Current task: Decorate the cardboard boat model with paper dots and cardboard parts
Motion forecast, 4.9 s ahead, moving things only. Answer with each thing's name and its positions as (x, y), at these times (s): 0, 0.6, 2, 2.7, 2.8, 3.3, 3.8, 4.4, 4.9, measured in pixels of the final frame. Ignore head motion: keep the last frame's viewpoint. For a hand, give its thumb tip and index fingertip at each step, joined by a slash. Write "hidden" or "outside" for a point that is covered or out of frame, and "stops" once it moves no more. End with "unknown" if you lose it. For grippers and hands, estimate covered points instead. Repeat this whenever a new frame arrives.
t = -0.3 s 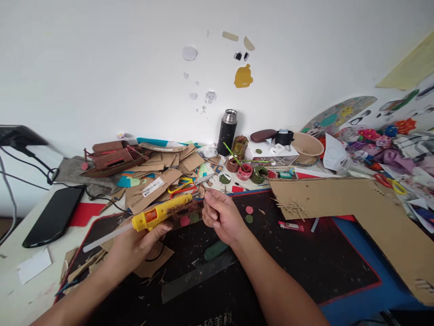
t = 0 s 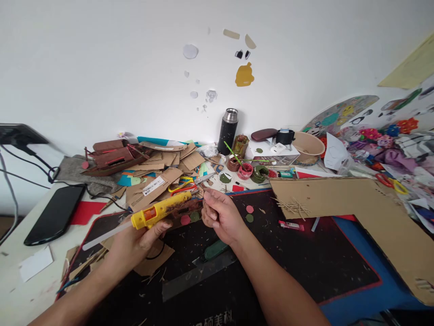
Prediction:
yellow hot glue gun: (161, 210) (162, 214) (160, 211) (133, 200) (132, 201) (127, 208) stops
green paper dot: (200, 191) (201, 190) (201, 191) (203, 190) (201, 190) (190, 203) (179, 221) stops
left hand: (169, 220)/(164, 228) (172, 226)/(171, 224) (169, 219)/(161, 230) (127, 204)/(125, 197) unknown
right hand: (203, 193)/(205, 199) (204, 192)/(206, 200) (203, 193)/(205, 200) (206, 190)/(211, 201) (205, 191)/(210, 202) (190, 206)/(189, 204) (180, 228)/(178, 216) stops

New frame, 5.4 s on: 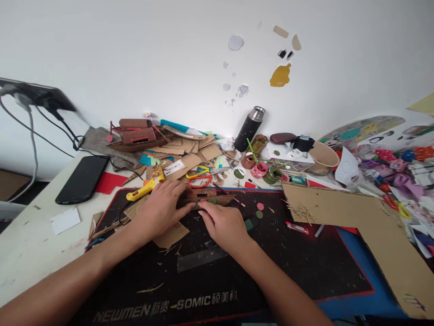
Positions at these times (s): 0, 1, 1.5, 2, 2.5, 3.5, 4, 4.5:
small brown cardboard boat: (201, 197) (201, 197) (201, 197) (201, 197) (201, 197) (201, 197) (210, 203) (211, 196)
left hand: (194, 202)/(189, 196) (194, 199)/(187, 195) (195, 210)/(195, 198) (195, 206)/(194, 199) (196, 206)/(195, 197) (200, 202)/(196, 186) (193, 212)/(201, 188) (193, 203)/(205, 183)
right hand: (201, 212)/(196, 204) (220, 208)/(216, 200) (220, 209)/(217, 200) (220, 211)/(216, 199) (220, 211)/(216, 199) (220, 211)/(216, 199) (227, 208)/(221, 199) (231, 205)/(225, 198)

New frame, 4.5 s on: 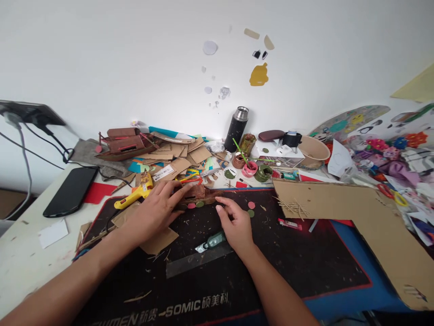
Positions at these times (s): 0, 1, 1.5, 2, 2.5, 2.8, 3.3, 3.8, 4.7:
small brown cardboard boat: (195, 198) (207, 200) (207, 201) (193, 188) (205, 197) (208, 198) (211, 199) (212, 199) (201, 186)
green paper dot: (182, 206) hidden hidden (180, 206) (194, 214) (198, 216) hidden hidden (190, 207)
left hand: (183, 207)/(193, 185) (201, 214)/(202, 190) (199, 209)/(203, 190) (197, 190)/(191, 173) (211, 199)/(206, 182) (214, 201)/(210, 183) (216, 207)/(211, 184) (214, 208)/(211, 182) (203, 192)/(203, 175)

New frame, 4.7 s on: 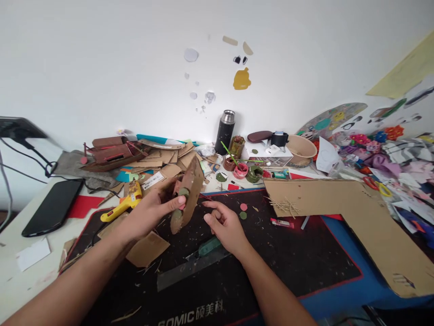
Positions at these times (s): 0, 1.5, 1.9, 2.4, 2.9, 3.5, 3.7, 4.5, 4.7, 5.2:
small brown cardboard boat: (188, 192) (178, 210) stops
pink paper dot: (243, 206) (243, 206) (243, 206) (243, 207) (244, 207) (244, 207) (243, 205) (199, 232) (200, 231) (182, 232)
left hand: (190, 198)/(191, 181) (162, 214)/(160, 188) (164, 221)/(162, 214) (163, 222)/(163, 213) (150, 210)/(151, 196) (133, 214)/(139, 205) (134, 213)/(139, 206) (110, 209)/(110, 209) (116, 212)/(116, 205) (166, 238)/(171, 236)
right hand: (203, 214)/(201, 206) (204, 221)/(207, 216) (207, 217)/(207, 210) (208, 210)/(207, 200) (249, 205)/(246, 202) (245, 208)/(247, 206) (244, 204)/(247, 206) (201, 232)/(203, 232) (202, 231)/(203, 231) (184, 231)/(190, 233)

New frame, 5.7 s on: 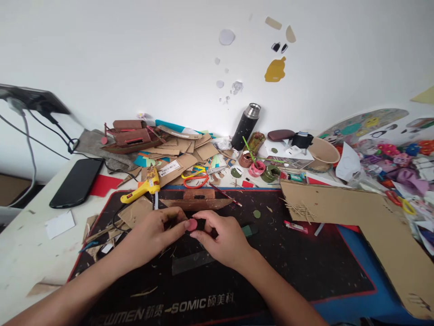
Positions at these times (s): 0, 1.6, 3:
pink paper dot: (192, 225) (215, 215) (203, 209)
left hand: (195, 222)/(185, 233) (195, 186)/(190, 191) unknown
right hand: (191, 232)/(191, 219) (214, 220)/(211, 214) (201, 213)/(199, 209)

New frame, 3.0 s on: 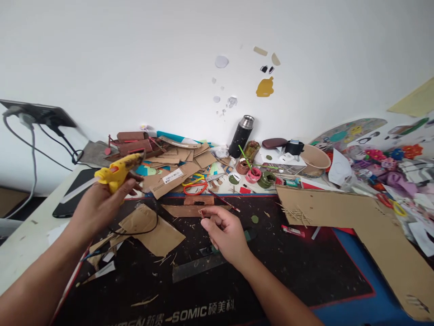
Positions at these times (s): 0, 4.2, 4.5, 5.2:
yellow hot glue gun: hidden (176, 196) (164, 194) (143, 192)
pink paper dot: (203, 214) (222, 185) (222, 185) (216, 188)
right hand: (201, 218)/(199, 214) (228, 184)/(225, 198) (229, 184)/(224, 196) (221, 189)/(217, 196)

